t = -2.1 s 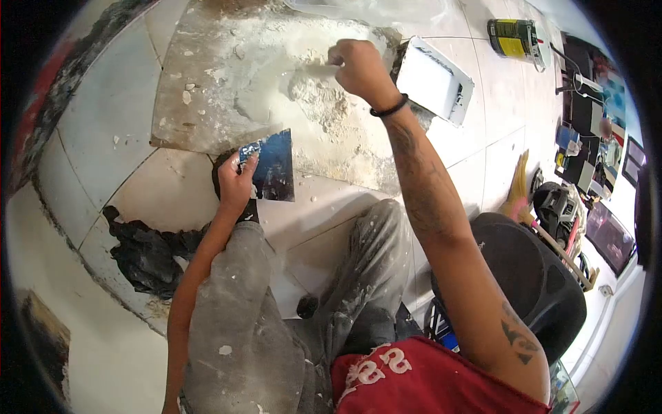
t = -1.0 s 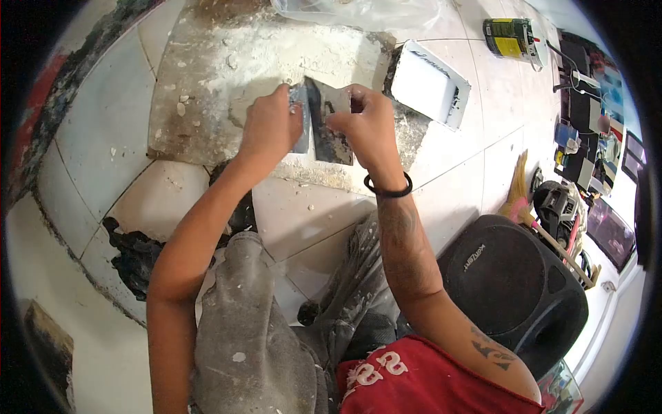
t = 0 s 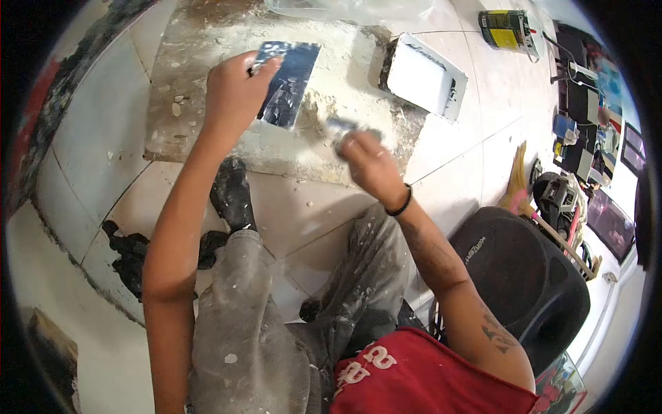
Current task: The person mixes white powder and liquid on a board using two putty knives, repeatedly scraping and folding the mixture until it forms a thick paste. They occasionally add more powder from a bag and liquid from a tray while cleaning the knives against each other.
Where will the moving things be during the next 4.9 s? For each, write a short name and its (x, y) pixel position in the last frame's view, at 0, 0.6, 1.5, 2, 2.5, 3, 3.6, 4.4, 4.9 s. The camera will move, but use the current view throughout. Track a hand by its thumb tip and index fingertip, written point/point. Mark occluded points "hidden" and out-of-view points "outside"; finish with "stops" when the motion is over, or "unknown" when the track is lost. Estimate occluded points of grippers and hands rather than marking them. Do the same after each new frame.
blue steel putty knife: (284, 83) (257, 107) (274, 139) (273, 140) (273, 141) (257, 138) (263, 157) stops
gray paste-crusted putty knife: (350, 130) (336, 125) (370, 130) (360, 139) (362, 127) (338, 110) (324, 101) (321, 106) (324, 116)
left hand: (278, 60)/(267, 65) (227, 97)/(234, 104) (254, 127)/(258, 127) (251, 129)/(256, 130) (252, 130)/(256, 131) (232, 133)/(238, 136) (241, 151)/(242, 156) stops
right hand: (348, 152)/(343, 150) (319, 144)/(319, 141) (385, 118)/(392, 128) (378, 137)/(388, 133) (379, 122)/(391, 118) (347, 93)/(360, 78) (339, 106)/(324, 94) (332, 107)/(321, 104) (333, 121)/(324, 120)

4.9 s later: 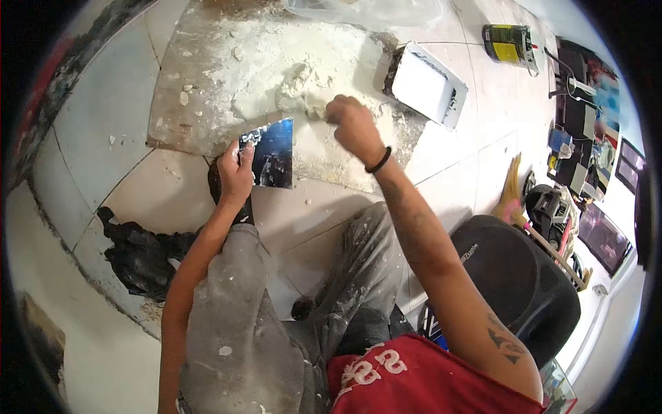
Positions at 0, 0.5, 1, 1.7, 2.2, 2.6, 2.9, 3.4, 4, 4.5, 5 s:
blue steel putty knife: (270, 153) (271, 153) (271, 154) (331, 109) (308, 96) (331, 113) (312, 122) (288, 136) (268, 149) (259, 160) (259, 159)
gray paste-crusted putty knife: (330, 116) (326, 79) (327, 85) (348, 124) (362, 106) (361, 107) (362, 93) (361, 99) (362, 139) (356, 127) (334, 110)
left hand: (248, 140)/(246, 148) (250, 145)/(249, 149) (252, 143)/(249, 148) (329, 123)/(320, 114) (306, 92)/(292, 88) (334, 110)/(333, 102) (330, 103)/(329, 100) (328, 125)/(329, 124) (247, 143)/(248, 145) (238, 157)/(238, 157) (240, 155)/(238, 153)
right hand: (338, 121)/(330, 120) (337, 83)/(329, 80) (317, 86)/(311, 84) (353, 119)/(355, 103) (369, 120)/(375, 106) (358, 133)/(357, 129) (354, 119)/(350, 115) (358, 126)/(354, 123) (364, 164)/(359, 159) (360, 156)/(357, 155) (328, 134)/(326, 129)

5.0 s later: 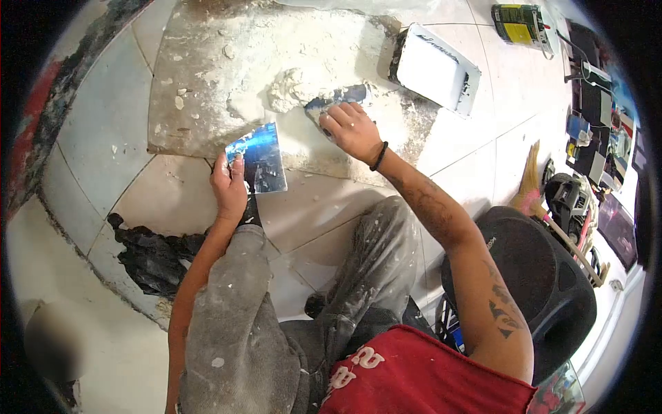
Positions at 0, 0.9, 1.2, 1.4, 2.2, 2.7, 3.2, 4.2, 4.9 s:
blue steel putty knife: (260, 158) (258, 159) (259, 157) (261, 157) (266, 159) (289, 167) (325, 78) (339, 100) (309, 66)
gray paste-crusted putty knife: (335, 101) (312, 87) (315, 87) (329, 97) (310, 76) (317, 84) (346, 101) (354, 116) (355, 106)
left hand: (239, 156)/(238, 153) (240, 154)/(235, 155) (241, 156)/(234, 153) (243, 155)/(234, 152) (247, 153)/(238, 151) (267, 160)/(263, 164) (316, 84)/(306, 78) (329, 109)/(314, 97) (302, 69)/(293, 62)
right hand: (330, 127)/(327, 123) (348, 97)/(323, 88) (353, 98)/(324, 93) (331, 116)/(315, 112) (318, 79)/(312, 80) (335, 91)/(319, 85) (345, 107)/(345, 81) (361, 137)/(363, 135) (368, 135)/(373, 138)

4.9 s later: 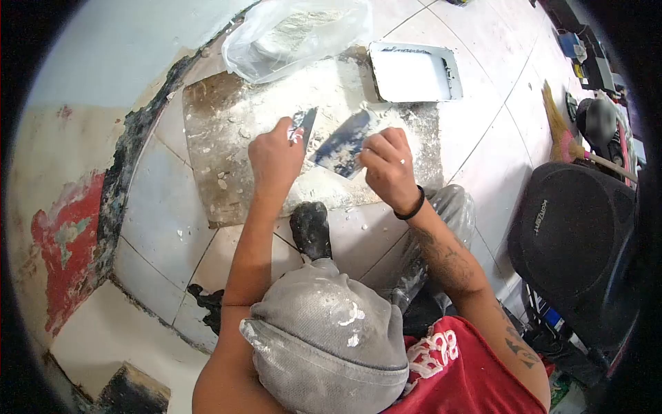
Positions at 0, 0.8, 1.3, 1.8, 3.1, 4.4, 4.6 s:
blue steel putty knife: (303, 126) (308, 129) (312, 136) (303, 165) (302, 169) (298, 125) (292, 136)
gray paste-crusted putty knife: (345, 144) (352, 139) (353, 136) (338, 150) (355, 134) (333, 151) (357, 149)
left hand: (298, 131)/(290, 128) (304, 139)/(300, 137) (307, 151)/(307, 149) (323, 185)/(324, 173) (287, 187)/(287, 183) (294, 125)/(286, 125) (284, 129)/(276, 133)
right hand: (367, 161)/(370, 162) (371, 154)/(372, 155) (387, 142)/(384, 145) (366, 159)/(353, 157) (385, 141)/(377, 140) (353, 178)/(352, 172) (384, 152)/(385, 149)

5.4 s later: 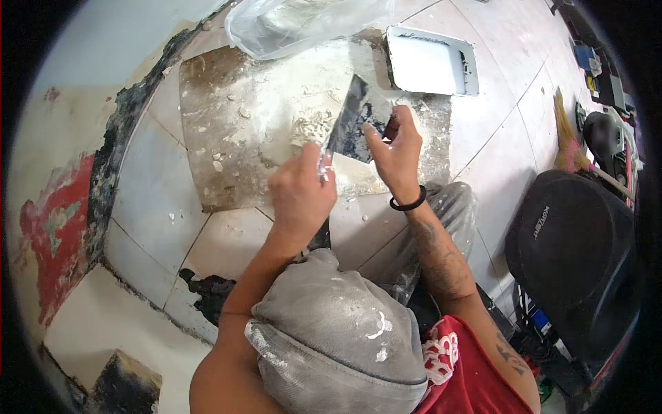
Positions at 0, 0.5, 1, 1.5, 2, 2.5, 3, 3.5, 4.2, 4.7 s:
blue steel putty knife: (327, 157) (298, 140) (299, 143) (328, 171) (203, 136) (208, 125) (297, 171) (342, 204) stops
gray paste-crusted putty knife: (359, 120) (335, 178) (389, 105) (345, 147) (315, 180) (304, 146) (354, 124) (347, 122) (340, 143) (339, 131)
left hand: (327, 161)/(317, 157) (280, 126)/(279, 126) (270, 153)/(268, 147) (301, 171)/(295, 184) (195, 152)/(188, 163) (197, 144)/(190, 150) (277, 171)/(272, 176) (327, 197)/(318, 202) (330, 195)/(319, 197) (329, 195)/(320, 195)
right hand: (367, 127)/(385, 122) (365, 205)/(358, 201) (409, 117)/(412, 100) (386, 164)/(376, 157) (301, 209)/(297, 203) (288, 162)/(287, 154) (364, 119)/(368, 105) (373, 127)/(366, 116) (361, 150)/(358, 147) (355, 140)/(350, 137)

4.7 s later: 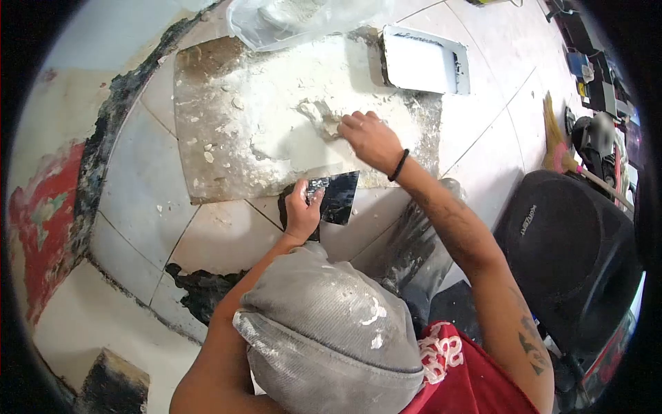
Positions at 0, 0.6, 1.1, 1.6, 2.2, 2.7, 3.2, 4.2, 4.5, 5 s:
blue steel putty knife: (334, 197) (336, 196) (335, 198) (335, 198) (337, 198) (336, 198) (333, 196) (328, 120) (312, 124) (326, 132)
gray paste-crusted putty knife: (333, 124) (335, 114) (326, 111) (325, 115) (324, 107) (313, 107) (305, 104) (349, 138) (380, 133) (359, 129)
left hand: (320, 188)/(311, 188) (323, 189)/(314, 187) (324, 191)/(315, 187) (322, 191)/(313, 188) (323, 191)/(315, 187) (323, 192)/(315, 187) (319, 190)/(312, 189) (331, 127)/(324, 122) (305, 120)/(290, 114) (326, 130)/(317, 128)
right hand: (349, 133)/(344, 130) (344, 121)/(341, 119) (337, 119)/(333, 118) (338, 114)/(330, 110) (338, 107)/(331, 106) (324, 108)/(321, 105) (317, 107)/(310, 101) (353, 123)/(362, 125) (384, 133)/(395, 124) (369, 150)/(369, 147)

